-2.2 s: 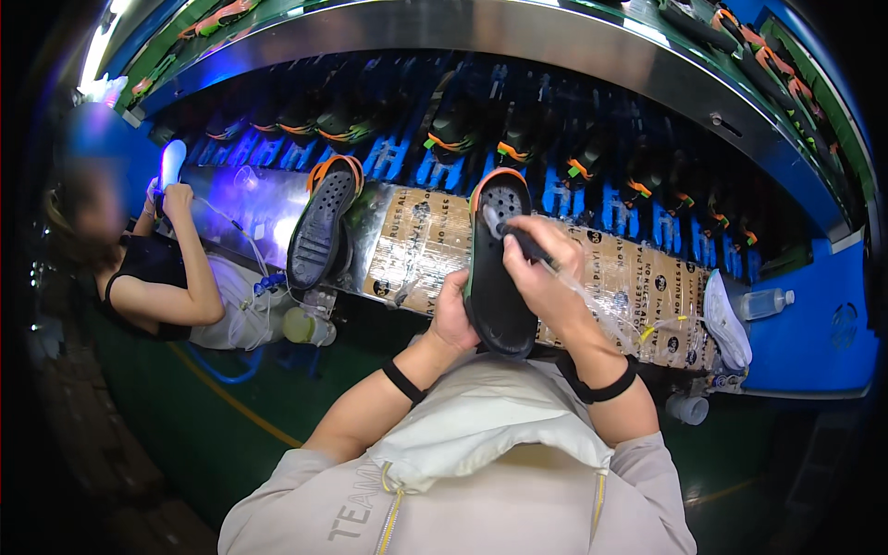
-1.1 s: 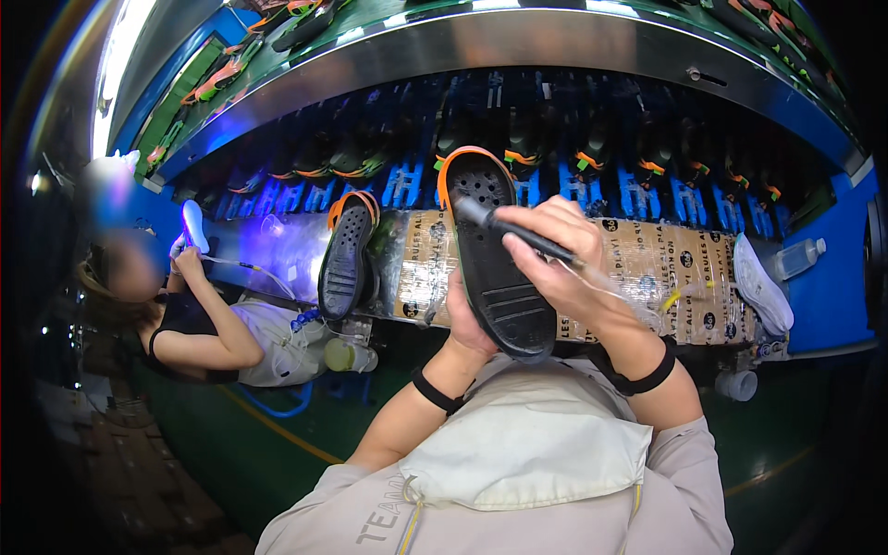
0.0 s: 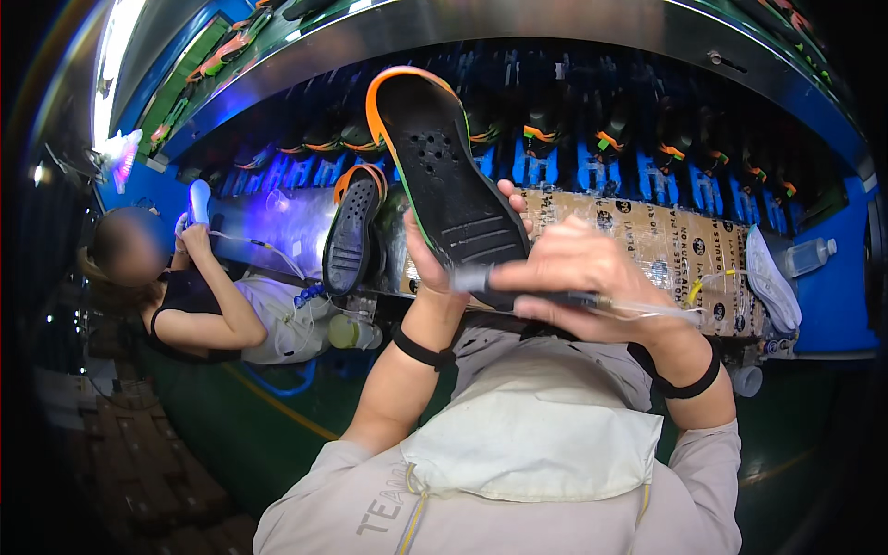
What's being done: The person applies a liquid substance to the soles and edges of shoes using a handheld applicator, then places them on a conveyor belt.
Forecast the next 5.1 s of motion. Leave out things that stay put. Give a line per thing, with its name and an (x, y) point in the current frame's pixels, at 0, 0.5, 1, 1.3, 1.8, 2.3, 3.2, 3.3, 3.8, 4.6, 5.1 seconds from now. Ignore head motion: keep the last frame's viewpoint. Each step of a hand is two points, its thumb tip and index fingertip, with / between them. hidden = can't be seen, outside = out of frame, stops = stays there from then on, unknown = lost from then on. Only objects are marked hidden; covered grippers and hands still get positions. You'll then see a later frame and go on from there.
glue applicator brush with tube: (527, 290) (550, 341) (565, 314) (570, 316) (548, 318) (576, 304) (607, 299) (619, 271) (587, 283) (583, 281) (604, 240)
black shoe sole with orange heel: (451, 187) (449, 157) (549, 150) (579, 176) (463, 152) (578, 169) (573, 211) (572, 209) (544, 227) (536, 247) (493, 221)
left hand: (404, 201)/(489, 170) (372, 171)/(487, 141) (460, 136)/(534, 142) (496, 149)/(540, 153) (399, 159)/(502, 132) (500, 147)/(553, 155) (534, 170)/(559, 189) (527, 174)/(552, 191) (496, 193)/(531, 201) (491, 227)/(543, 230) (440, 220)/(493, 207)
right hand: (520, 314)/(499, 288) (536, 344)/(508, 320) (554, 328)/(533, 305) (558, 329)/(537, 301) (531, 328)/(513, 294) (566, 322)/(543, 293) (604, 306)/(577, 282) (613, 285)/(589, 259) (577, 302)/(560, 273) (567, 298)/(552, 274) (601, 259)/(594, 230)

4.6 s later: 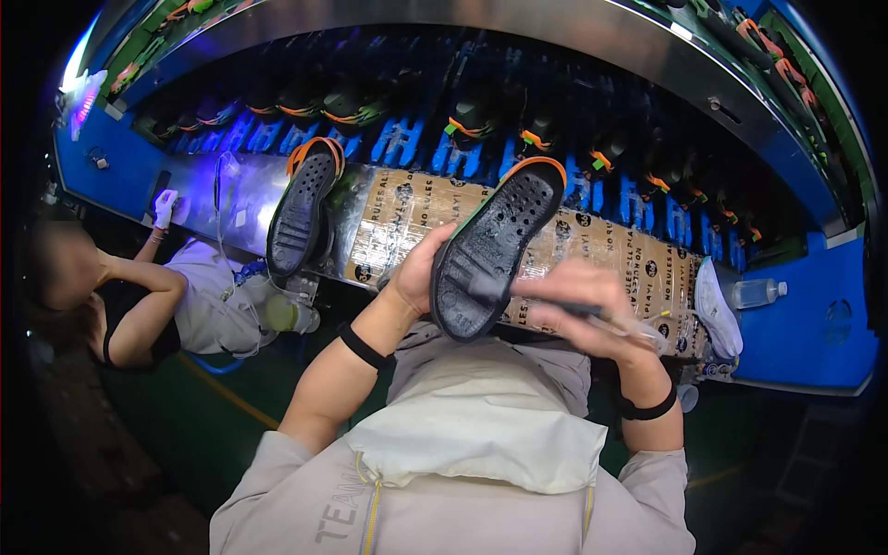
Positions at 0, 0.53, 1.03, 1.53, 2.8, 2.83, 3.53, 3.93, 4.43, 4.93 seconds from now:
glue applicator brush with tube: (552, 301) (575, 258) (591, 255) (581, 259) (582, 264) (581, 264) (589, 250) (533, 227) (515, 215) (514, 298)
black shoe sole with orange heel: (494, 250) (453, 215) (367, 102) outside outside outside outside hidden hidden hidden
black shoe sole with orange heel: hidden outside outside outside (211, 7) (208, 4) (392, 195) (476, 252) (475, 264) (457, 232)
left hand: (455, 225)/(510, 237) (401, 209)/(459, 204) (250, 102)/(360, 74) outside (199, 12)/(193, 22) (201, 13)/(191, 19) (372, 185)/(415, 157) (412, 210)/(485, 208) (428, 220)/(493, 217) (413, 196)/(475, 190)
right hand: (532, 316)/(521, 289) (569, 277)/(565, 246) (587, 259)/(589, 242) (578, 264)/(580, 245) (577, 265)/(581, 246) (577, 264)/(580, 245) (577, 249)/(574, 231) (507, 223)/(503, 206) (491, 215)/(490, 196) (499, 293)/(495, 274)

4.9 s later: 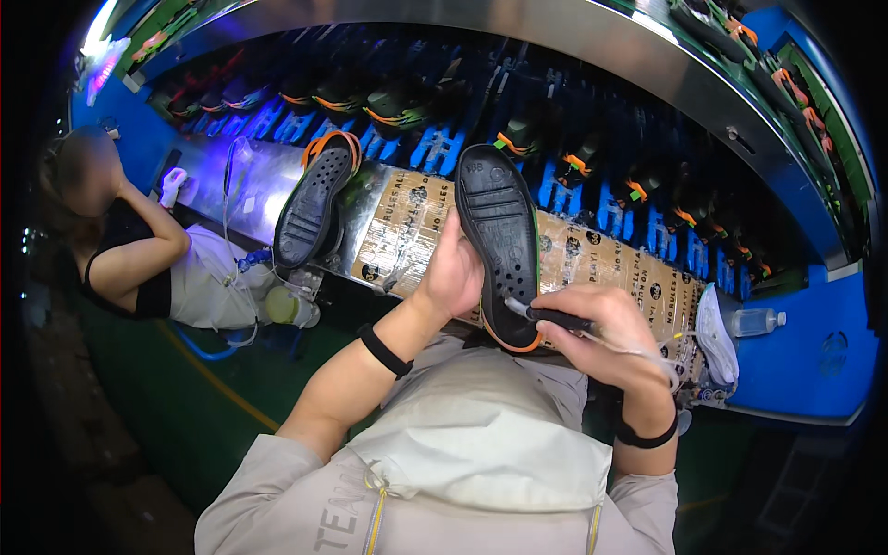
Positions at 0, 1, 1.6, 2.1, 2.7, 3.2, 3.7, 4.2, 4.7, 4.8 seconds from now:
glue applicator brush with tube: (558, 318) (514, 304) (505, 333) (526, 318) (549, 309) (562, 309) (573, 264) (538, 241) (561, 216) (537, 217)
black shoe sole with orange heel: (501, 247) (476, 225) (436, 185) (465, 150) (571, 205) (521, 168) (458, 269) (501, 256) stops
left hand: (456, 205)/(519, 207) (417, 186)/(507, 183) (363, 149)/(468, 137) (360, 115)/(509, 116) (604, 139)/(587, 191) (506, 106)/(531, 146) (417, 248)/(473, 263) (462, 253)/(511, 255) (453, 242)/(523, 243) (449, 244)/(519, 243)
right hand: (544, 312)/(541, 293) (505, 294)/(501, 269) (493, 332)/(478, 299) (512, 318)/(499, 288) (532, 314)/(513, 287) (546, 319)/(534, 291) (559, 261)/(555, 249) (518, 236)/(523, 222) (539, 218)/(547, 196) (522, 214)/(530, 191)

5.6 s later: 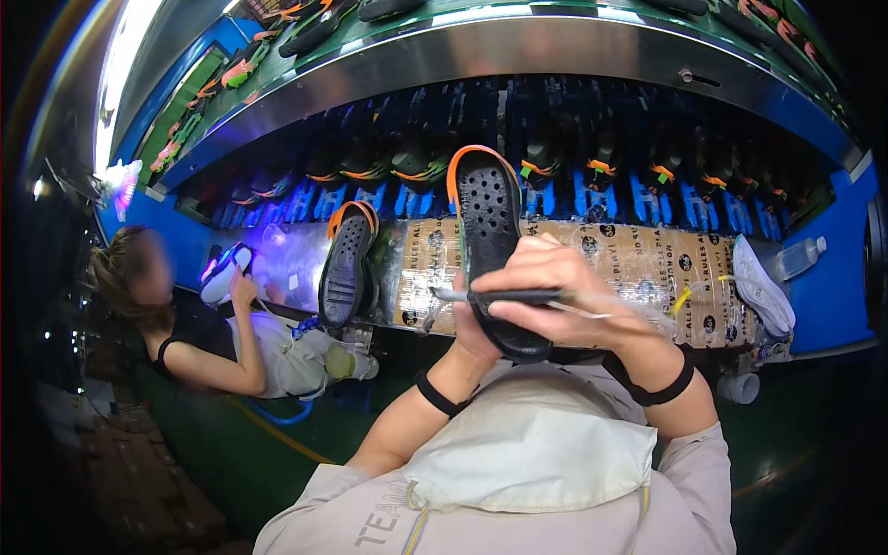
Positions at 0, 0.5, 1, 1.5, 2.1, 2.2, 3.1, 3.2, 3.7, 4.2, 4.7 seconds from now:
glue applicator brush with tube: (511, 296) (509, 324) (524, 317) (542, 343) (551, 318) (550, 337) (624, 204) (607, 217) (588, 260) (596, 287) (605, 274)
black shoe sole with orange heel: (494, 250) (469, 224) (434, 200) (482, 185) (545, 213) (547, 219) (530, 272) (534, 272) (520, 243) (507, 233) (447, 241)
left hand: (450, 268)/(518, 244) (416, 253)/(484, 214) (380, 225)/(465, 177) (410, 196)/(501, 194) (483, 188)/(518, 198) (489, 191)/(523, 205) (486, 248)/(541, 260) (490, 249)/(543, 258) (492, 261)/(525, 243) (499, 269)/(510, 233) (412, 260)/(450, 243)
right hand: (502, 291)/(489, 271) (506, 331)/(487, 308) (510, 355)/(485, 326) (529, 364)/(501, 338) (542, 352)/(510, 331) (543, 351)/(511, 330) (599, 219)/(594, 200) (589, 227)/(585, 201) (575, 263)/(570, 254) (586, 286)/(581, 275) (591, 278)/(591, 263)

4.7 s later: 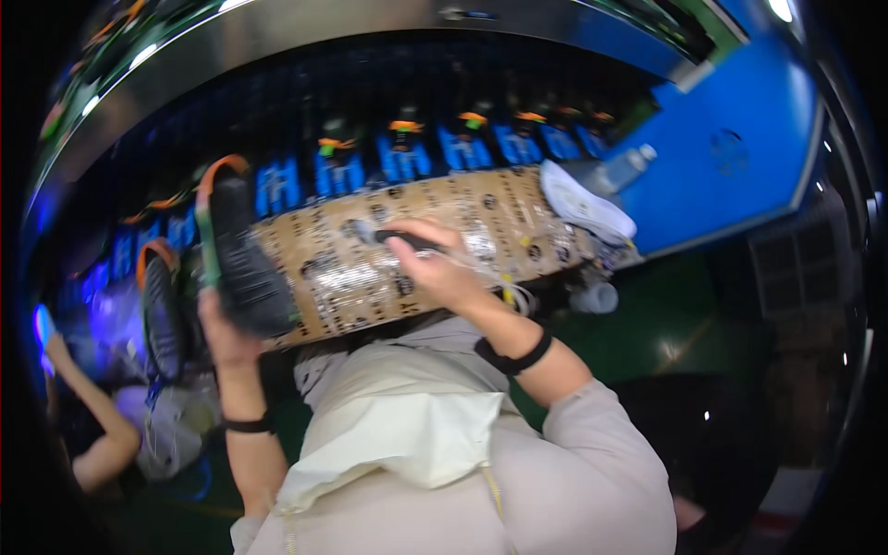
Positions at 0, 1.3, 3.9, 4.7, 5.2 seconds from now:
glue applicator brush with tube: (407, 240) (395, 242) (400, 245) (387, 224) (331, 224)
black shoe sole with orange heel: (241, 253) (179, 272) (205, 299) stops
black shoe sole with orange heel: hidden hidden hidden (280, 280) (326, 274)
left hand: (209, 287)/(242, 255) (211, 255)/(194, 214) unknown
right hand: (391, 248)/(388, 232) (383, 249)/(385, 224) (388, 250)/(390, 228) (373, 232)/(366, 218) (308, 234)/(301, 220)

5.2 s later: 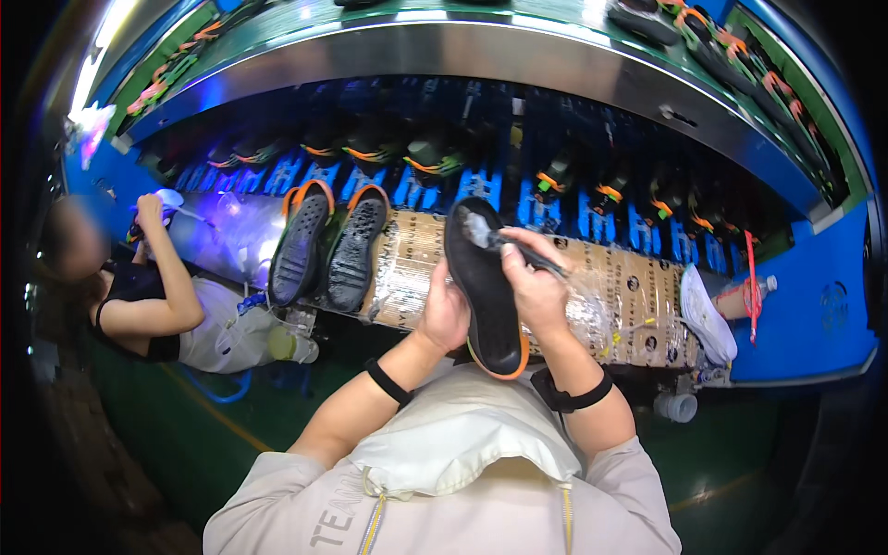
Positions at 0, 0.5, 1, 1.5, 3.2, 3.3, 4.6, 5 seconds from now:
glue applicator brush with tube: (524, 251) (544, 254) (516, 277) (505, 283) (520, 305) (518, 323) (564, 295) (547, 254)
black shoe sole with orange heel: (487, 289) (463, 276) (464, 280) (449, 263) (529, 206) (532, 220) (443, 301) (489, 301)
left hand: (438, 253)/(486, 246) (428, 235)/(462, 230) (427, 233)/(464, 229) (392, 226)/(443, 209) (500, 142)/(547, 173) (539, 154)/(555, 197) (406, 282)/(460, 296) (458, 287)/(505, 287)
right hand: (501, 250)/(498, 235) (528, 265)/(526, 246) (506, 285)/(499, 264) (488, 299)/(484, 276) (503, 315)/(490, 290) (500, 330)/(485, 304) (546, 294)/(541, 281) (526, 253)/(526, 242)

